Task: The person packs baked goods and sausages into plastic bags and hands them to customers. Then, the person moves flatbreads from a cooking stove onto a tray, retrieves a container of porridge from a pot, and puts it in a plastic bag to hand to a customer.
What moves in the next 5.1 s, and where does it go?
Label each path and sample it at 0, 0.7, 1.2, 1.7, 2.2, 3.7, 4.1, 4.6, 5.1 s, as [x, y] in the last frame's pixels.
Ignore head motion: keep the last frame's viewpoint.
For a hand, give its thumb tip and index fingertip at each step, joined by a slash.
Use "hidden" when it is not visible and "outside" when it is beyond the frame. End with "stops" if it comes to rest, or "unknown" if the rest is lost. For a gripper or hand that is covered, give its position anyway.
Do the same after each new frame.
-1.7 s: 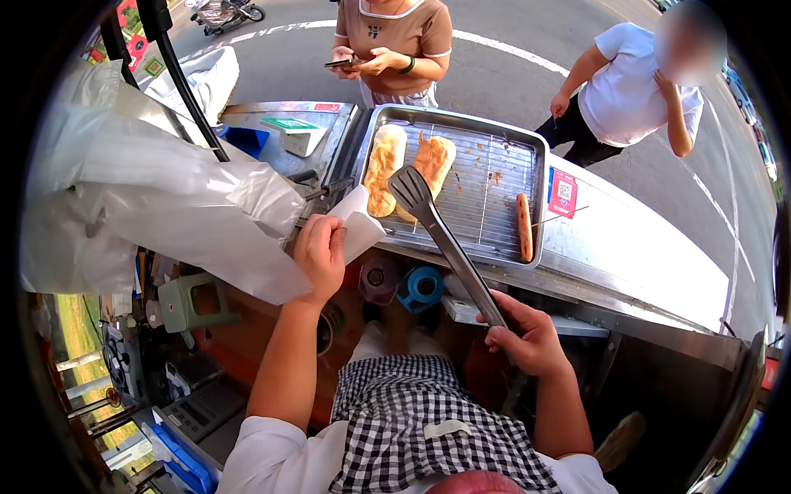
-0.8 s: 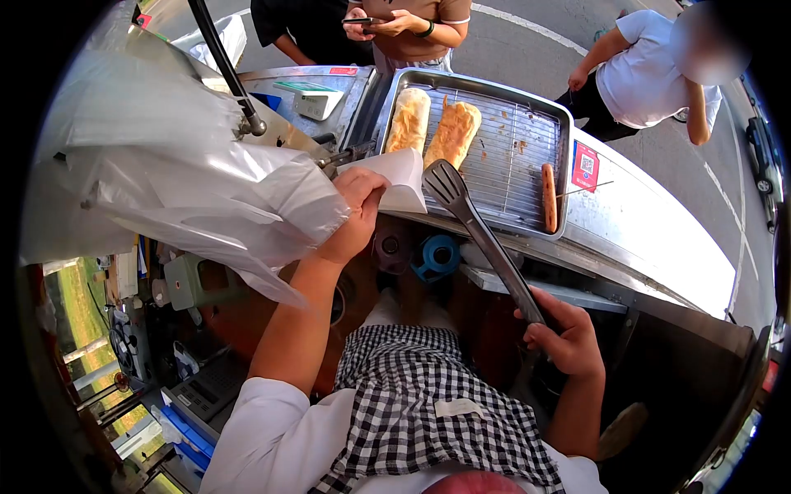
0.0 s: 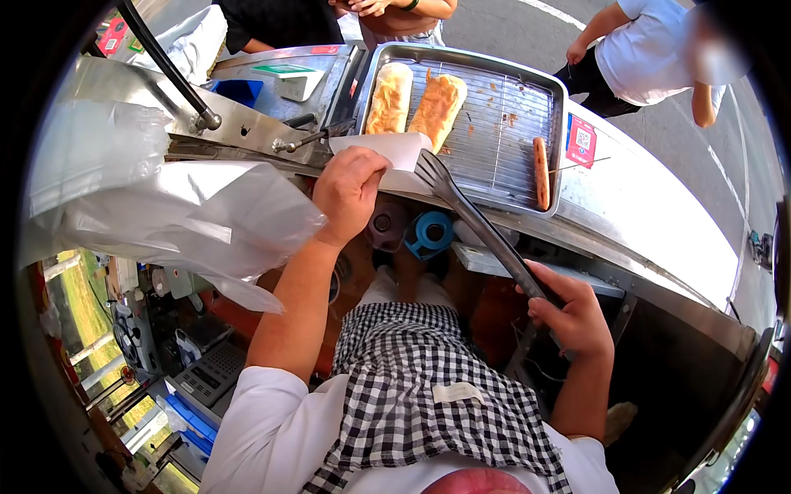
metal tongs: [487, 232] [486, 230] [511, 183] [481, 144] [541, 120] [560, 172] [590, 203] [559, 184] [449, 127]
white paper bag: [389, 161] [397, 167] [387, 181] [391, 164] [417, 153] [478, 121] [495, 122] [487, 133] [487, 133]
long golden pastry: [436, 112] [436, 112] [436, 112] [423, 114] [488, 60] [505, 101] [520, 98] hidden hidden
left hand: [377, 171]/[384, 165] [378, 183]/[385, 174] [368, 193]/[367, 186] [365, 185]/[363, 179] [403, 153]/[400, 148] [465, 113]/[463, 110] [495, 105]/[496, 101] [462, 181]/[463, 171] [280, 261]/[281, 255]
right hand: [536, 305]/[526, 262] [543, 295]/[530, 256] [545, 229]/[536, 205] [511, 179]/[499, 160] [562, 195]/[555, 162] [561, 251]/[573, 215] [575, 263]/[590, 237] [552, 245]/[571, 214] [441, 168]/[485, 145]

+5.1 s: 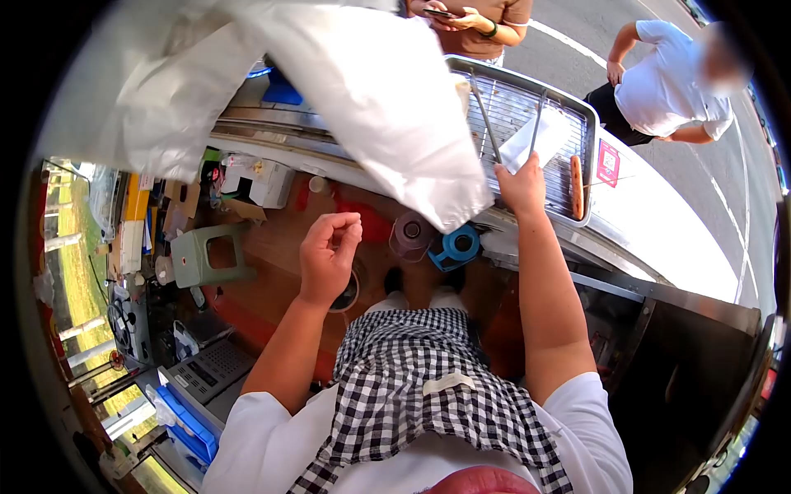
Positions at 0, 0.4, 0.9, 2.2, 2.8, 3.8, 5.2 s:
clear plastic bag: hidden [418, 123] [440, 158] [551, 249] [473, 231] [467, 241] [501, 260]
crumpled clear plastic piece: hidden hidden hidden [376, 202] [362, 220] [322, 112] [322, 112]
left hand: [356, 226]/[356, 220] [353, 205]/[349, 182] [409, 199]/[409, 196] [347, 206]/[338, 211] [317, 207]/[317, 205] [364, 184]/[364, 183] [472, 214]/[460, 220]
right hand: [500, 168]/[537, 153] [516, 158]/[524, 145] [461, 231]/[467, 230] [601, 225]/[601, 215] [497, 215]/[498, 202] [472, 232]/[481, 207] [535, 274]/[554, 272]

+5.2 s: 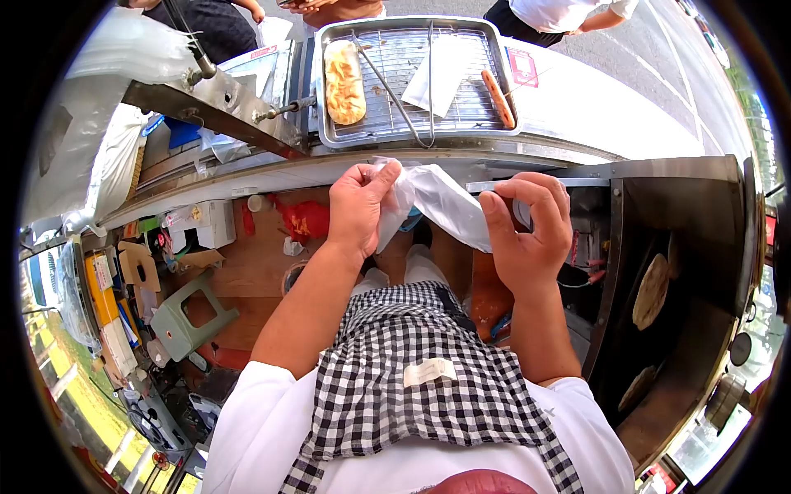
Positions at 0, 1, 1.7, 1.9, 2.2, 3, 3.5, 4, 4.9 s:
white paper bag: [439, 77] [439, 77] [439, 77] [439, 77] [435, 65] [432, 33] [401, 98] [411, 77] [416, 72]
long golden pastry: hidden hidden hidden hidden [447, 40] outside [365, 77] [376, 54] [372, 49]
clear plastic bag: [435, 200] [445, 151] [437, 120] [407, 111] [416, 108] [413, 92] [409, 79] [421, 62] [408, 52]
sausage on a skewer: [498, 99] [498, 99] [498, 99] [498, 99] [498, 99] [498, 99] [498, 99] [498, 99] [405, 69]
left hand: [393, 166]/[384, 177] [445, 146]/[436, 119] [362, 130]/[363, 131] [336, 122]/[341, 127] [350, 112]/[358, 117] [369, 64]/[373, 72] [351, 42]/[349, 49] [369, 26]/[361, 17] [353, 17]/[350, 5]
right hand: [477, 199]/[496, 190] [460, 170]/[474, 128] [489, 71]/[471, 66] [471, 48]/[467, 61] [444, 53]/[460, 58] [445, 26]/[454, 24] [420, 78]/[419, 72] [536, 71]/[546, 82] [458, 33]/[454, 38]

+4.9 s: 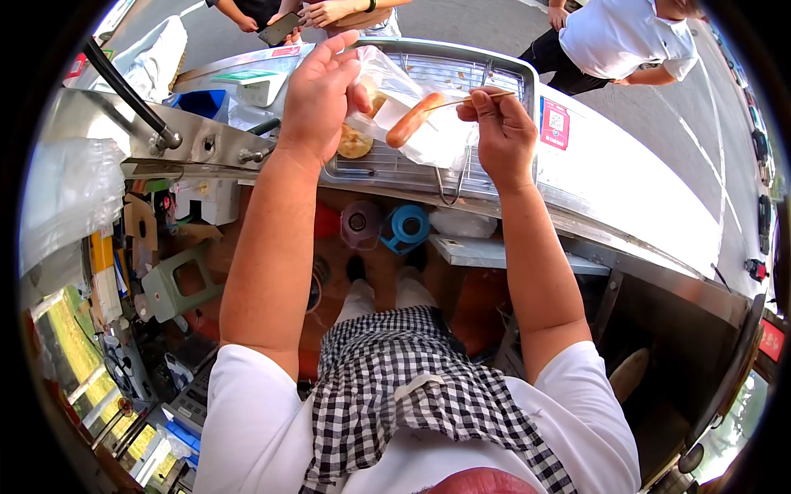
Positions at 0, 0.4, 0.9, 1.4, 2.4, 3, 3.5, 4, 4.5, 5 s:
white paper bag: [423, 130] [423, 127] [418, 122] [435, 121] [570, 84] [588, 52] [588, 29] outside hidden hidden
long golden pastry: [373, 101] [374, 98] [373, 100] [382, 95] [567, 53] [579, 29] hidden hidden hidden hidden
clear plastic bag: [414, 111] [422, 109] [422, 107] [441, 102] [580, 76] [598, 52] [601, 23] outside hidden hidden
sausage on a skewer: [414, 120] [434, 115] [434, 118] [447, 124] [563, 104] [594, 73] [579, 40] outside hidden hidden
left hand: [354, 60]/[359, 39] [367, 68]/[368, 44] [366, 72]/[366, 47] [381, 53]/[380, 31] [465, 41]/[457, 9] [322, 235]/[316, 217] [330, 250]/[323, 230] [321, 265]/[315, 246] [304, 286]/[302, 267] [330, 341]/[334, 328]
right hand: [479, 95]/[474, 98] [476, 79]/[479, 95] [465, 112]/[502, 93] [528, 78]/[523, 72] [631, 37]/[622, 43] [636, 28]/[631, 28] [644, 2]/outside [628, 1]/outside [559, 180]/[560, 158] [419, 403]/[429, 387]

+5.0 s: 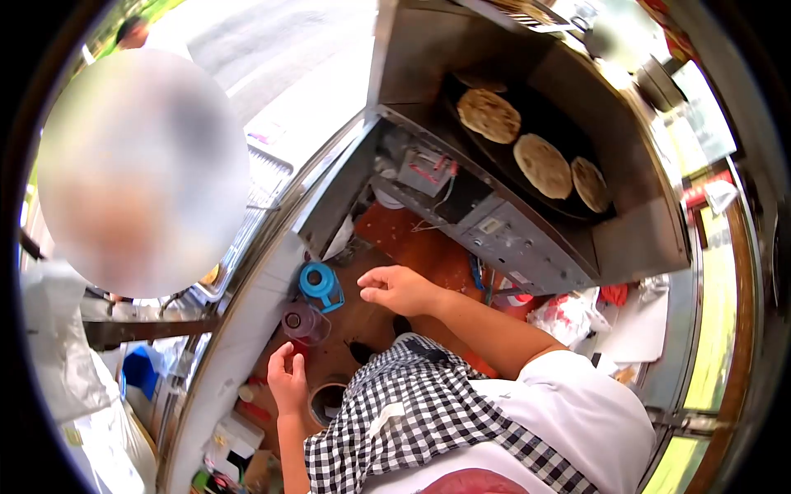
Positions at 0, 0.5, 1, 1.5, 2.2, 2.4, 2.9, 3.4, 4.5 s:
round browned flatbread: [489, 115] [489, 115] [489, 115] [502, 133] outside outside outside [583, 6] hidden
left hand: [297, 356]/[289, 346] [388, 330]/[382, 315] [505, 257]/[505, 239] [383, 275]/[377, 263] [403, 258]/[394, 247] [410, 270]/[400, 259] [411, 292]/[400, 282] [398, 262]/[394, 251] [586, 333]/[587, 327]
right hand: [364, 293]/[363, 283] [502, 310]/[497, 300] [546, 204]/[547, 191] [488, 153]/[495, 150] [579, 1]/[573, 1] outside outside [621, 147]/[617, 140] [608, 391]/[612, 395]

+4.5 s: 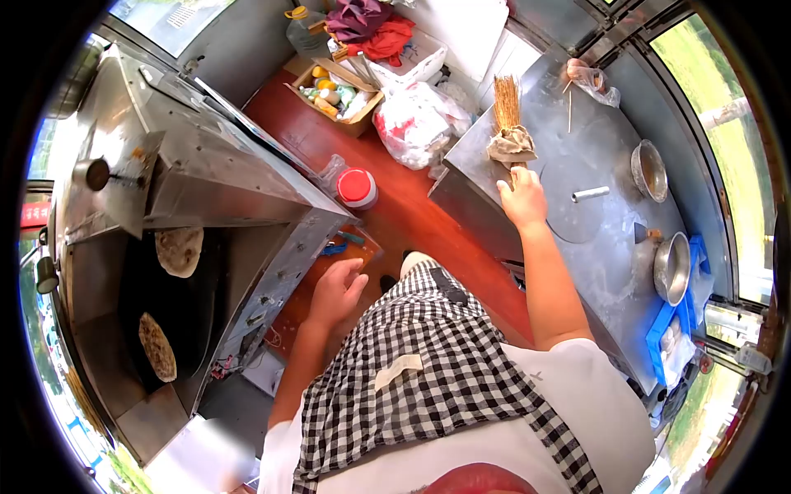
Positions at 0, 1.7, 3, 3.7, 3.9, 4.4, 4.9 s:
thin translucent white plastic bag: hidden hidden hidden outside outside [252, 1] outside
left hand: [364, 279]/[359, 262] outside unknown
right hand: [502, 183]/[514, 171] [510, 55]/[519, 61] [407, 0]/[409, 3] outside outside outside outside

